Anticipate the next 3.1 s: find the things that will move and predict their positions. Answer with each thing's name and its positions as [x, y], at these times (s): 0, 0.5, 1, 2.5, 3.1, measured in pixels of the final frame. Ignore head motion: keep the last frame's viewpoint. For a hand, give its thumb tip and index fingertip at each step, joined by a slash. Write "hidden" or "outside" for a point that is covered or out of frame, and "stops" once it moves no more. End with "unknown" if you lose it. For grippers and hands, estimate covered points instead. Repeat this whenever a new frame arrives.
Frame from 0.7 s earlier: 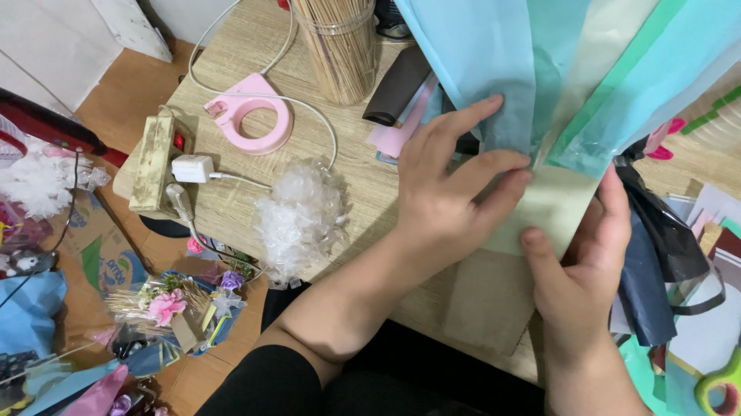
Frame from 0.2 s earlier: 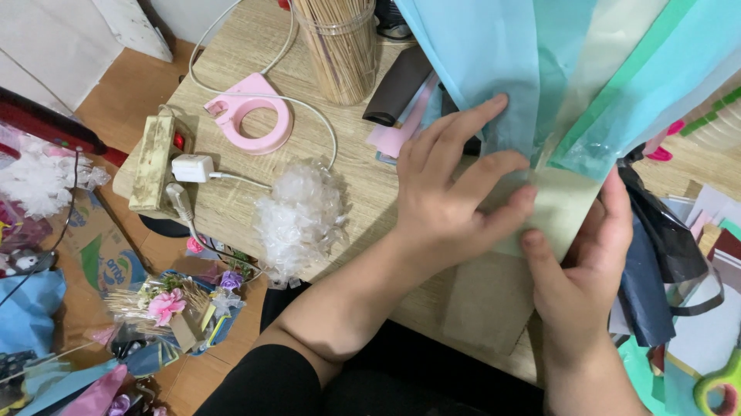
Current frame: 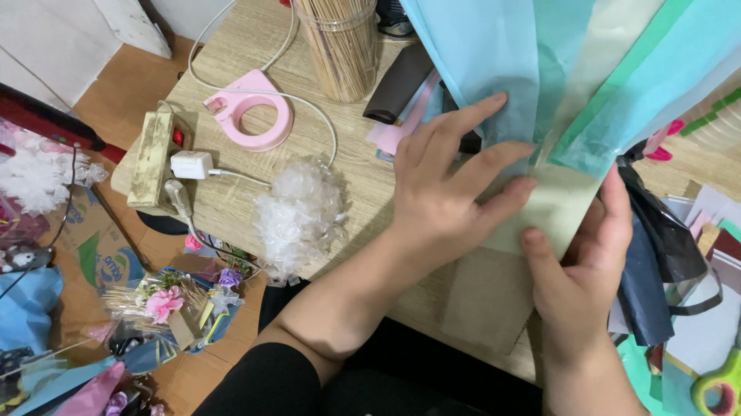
blue and green paper bouquet wrap: [552, 143] [542, 145] [536, 144] [506, 148] [507, 148]
left hand: [530, 165]/[525, 147] [511, 155]/[506, 167] [532, 189]/[518, 149] [504, 170]/[498, 158] [501, 148]/[499, 166]
right hand: [534, 233]/[609, 162] [530, 234]/[604, 164] [527, 232]/[596, 167] [507, 235]/[570, 167] [505, 234]/[518, 191]

